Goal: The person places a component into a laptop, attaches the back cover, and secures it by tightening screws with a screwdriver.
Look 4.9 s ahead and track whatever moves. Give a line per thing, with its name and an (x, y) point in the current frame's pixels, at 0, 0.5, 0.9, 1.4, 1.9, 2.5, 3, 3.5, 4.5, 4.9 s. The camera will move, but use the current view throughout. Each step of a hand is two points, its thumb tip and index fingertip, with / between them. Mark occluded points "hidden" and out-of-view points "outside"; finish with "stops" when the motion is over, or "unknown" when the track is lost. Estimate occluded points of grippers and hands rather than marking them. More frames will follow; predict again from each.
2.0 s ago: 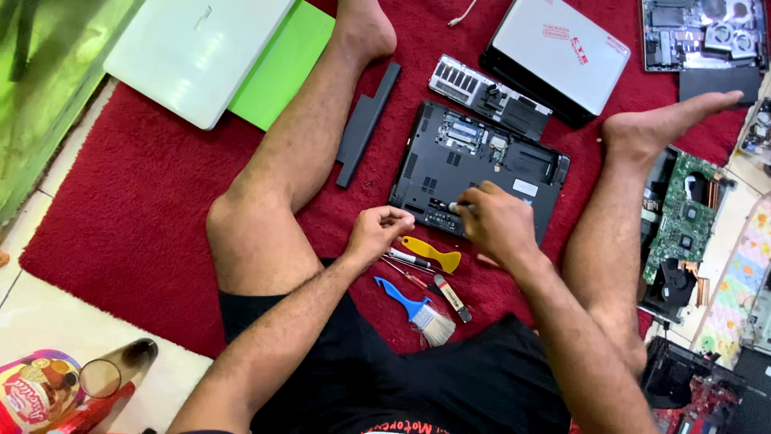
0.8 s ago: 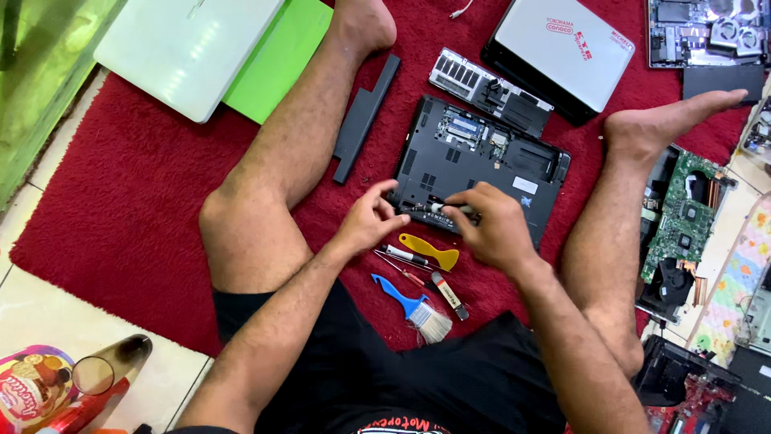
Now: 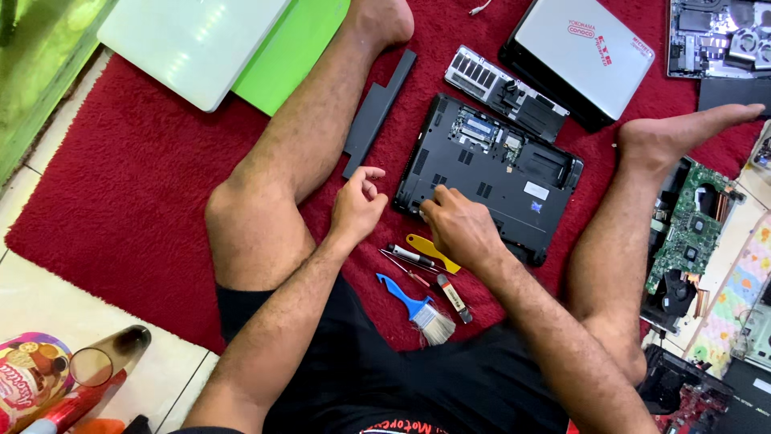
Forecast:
black and silver screwdriver: (424, 212) hidden hidden hidden hidden hidden hidden (464, 214) (470, 230) (473, 233)
left hand: (380, 198)/(384, 176) (365, 182)/(370, 175) (376, 182)/(375, 177) (367, 185)/(365, 188) (378, 200)/(378, 200) (390, 197)/(391, 193) (398, 198)/(397, 193) (408, 200)/(409, 192) (416, 204)/(419, 200) (425, 214)/(426, 206)
right hand: (424, 212)/(429, 215) (423, 211)/(424, 208) (428, 214)/(412, 196) (425, 210)/(417, 196) (423, 211)/(423, 203) (425, 212)/(411, 199) (426, 215)/(411, 195) (458, 217)/(460, 210) (473, 235)/(477, 228) (477, 232)/(479, 226)

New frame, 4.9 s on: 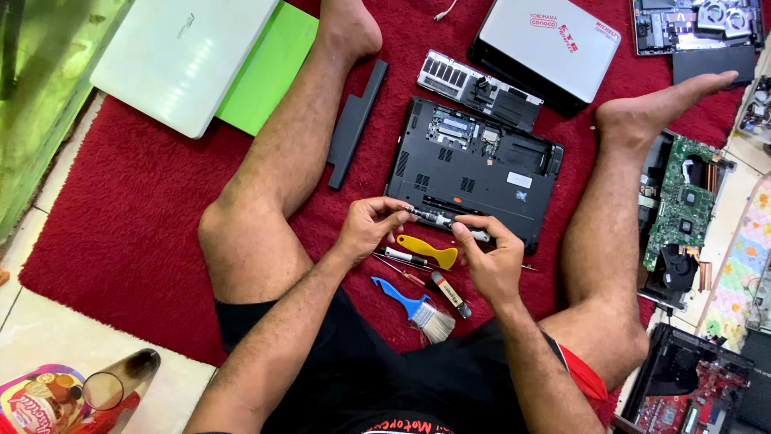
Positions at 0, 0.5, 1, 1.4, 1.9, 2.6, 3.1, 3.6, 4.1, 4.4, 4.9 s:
black and silver screwdriver: (453, 225) (491, 228) (476, 229) (462, 224) (458, 222) hidden hidden hidden (500, 244) (528, 250) (546, 255)
left hand: (409, 214)/(410, 206) (414, 217)/(412, 222) (416, 224)/(413, 223) (416, 224)/(414, 224) (419, 225)/(415, 227) (425, 230)/(415, 238) (422, 227)/(413, 236) (419, 223)/(413, 233) (447, 233)/(446, 229) (468, 234)/(464, 229) (484, 239)/(481, 236)
right hand: (456, 224)/(458, 218) (491, 225)/(495, 222) (474, 231)/(476, 226) (467, 226)/(467, 222) (464, 224)/(464, 219) (460, 224)/(465, 224) (455, 224)/(458, 219) (458, 226)/(455, 218) (493, 244)/(497, 238) (529, 248)/(530, 244) (546, 252)/(549, 249)

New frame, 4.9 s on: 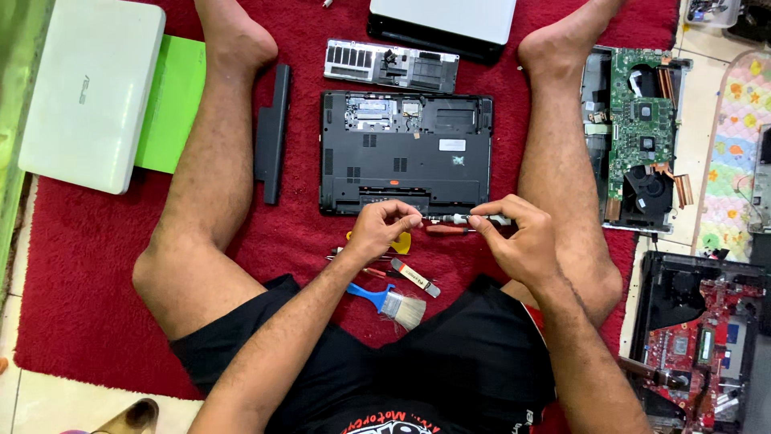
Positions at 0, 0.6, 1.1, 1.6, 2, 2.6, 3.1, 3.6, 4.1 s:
black and silver screwdriver: (470, 219) (486, 213) (484, 213) (477, 213) (477, 213) (476, 212) (480, 214) stops
left hand: (420, 217)/(418, 214) (421, 231)/(417, 203) (408, 231)/(410, 212) (406, 230)/(408, 214) (406, 229)/(409, 213) (393, 223)/(397, 212) (402, 220)/(400, 217) stops
right hand: (469, 216)/(471, 212) (488, 213)/(489, 211) (487, 216)/(489, 214) (477, 216)/(485, 218) (479, 216)/(474, 200) (480, 209)/(478, 204) (480, 215)/(476, 204) (478, 224)/(470, 203) (490, 221)/(494, 218)

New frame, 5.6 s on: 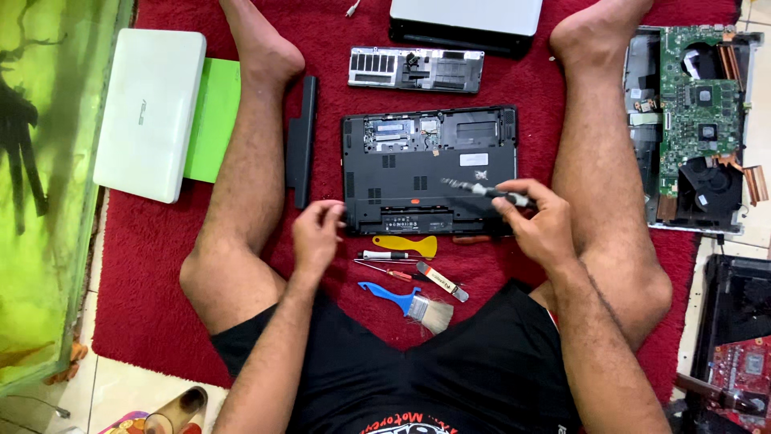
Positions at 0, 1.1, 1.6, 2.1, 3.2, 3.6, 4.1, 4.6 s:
black and silver screwdriver: (488, 192) (477, 215) (452, 173) (439, 179) hidden hidden hidden hidden
left hand: (337, 208)/(340, 204) (433, 222)/(433, 224) (440, 195)/(441, 183) (440, 195)/(440, 182) (453, 186)/(444, 178) (436, 212)/(417, 154) stops
right hand: (500, 199)/(503, 183) (480, 213)/(478, 208) (455, 170)/(462, 171) (453, 180)/(449, 180) (450, 179)/(444, 166) (443, 180)/(427, 161) (443, 175)/(425, 155) (445, 174)/(439, 160)

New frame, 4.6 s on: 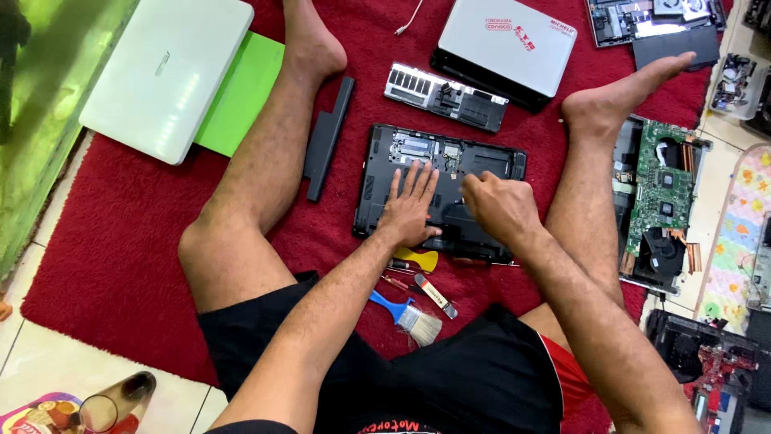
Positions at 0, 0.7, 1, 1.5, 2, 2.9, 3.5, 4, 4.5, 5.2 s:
black and silver screwdriver: hidden hidden (463, 204) (466, 201) (463, 201) (493, 208) (489, 211) (519, 198) (520, 190) (512, 186)
left hand: (439, 233)/(437, 172) (440, 233)/(438, 172) (440, 231)/(438, 171) (439, 232)/(437, 171) (440, 231)/(438, 171) (378, 254)/(357, 199) (368, 257)/(360, 202) (342, 208)/(343, 185) (336, 197)/(338, 191) (339, 187)/(334, 195)
right hand: (469, 194)/(466, 181) (466, 191)/(471, 189) (469, 193)/(474, 192) (467, 197)/(461, 178) (462, 202)/(458, 183) (502, 216)/(494, 217) (497, 218)/(489, 219) (522, 209)/(518, 207) (523, 195)/(518, 194) (518, 193)/(516, 191)

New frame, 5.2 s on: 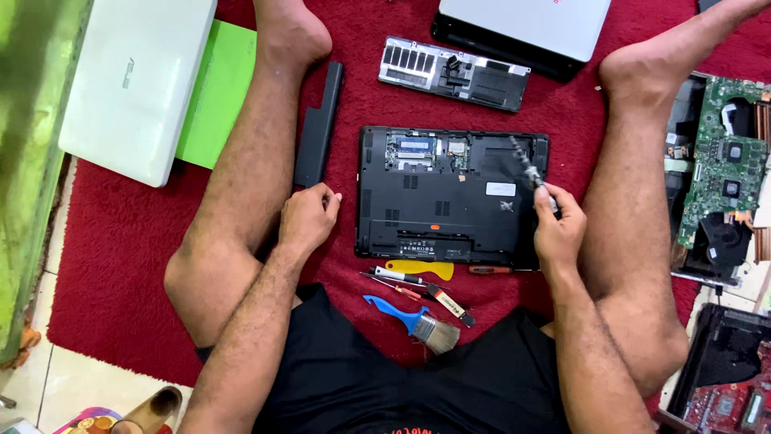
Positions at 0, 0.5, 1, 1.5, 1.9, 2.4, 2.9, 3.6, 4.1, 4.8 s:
black and silver screwdriver: (535, 178) (455, 238) (431, 228) (435, 229) (436, 235) (426, 165) (367, 121) (350, 122) stops
left hand: (336, 197)/(332, 205) (338, 198)/(340, 196) (383, 223)/(384, 213) (392, 230)/(395, 222) (395, 233)/(397, 226) (393, 227)/(394, 205) (395, 234)/(399, 228) (394, 231)/(398, 228) (392, 227)/(388, 229) (396, 232)/(396, 230)
right hand: (543, 187)/(541, 184) (472, 248)/(467, 235) (444, 236)/(440, 223) (448, 234)/(446, 224) (449, 239)/(448, 231) (429, 162)/(434, 156) (366, 122)/(371, 115) (345, 119)/(351, 112) (352, 125)/(325, 97) (354, 124)/(329, 93)

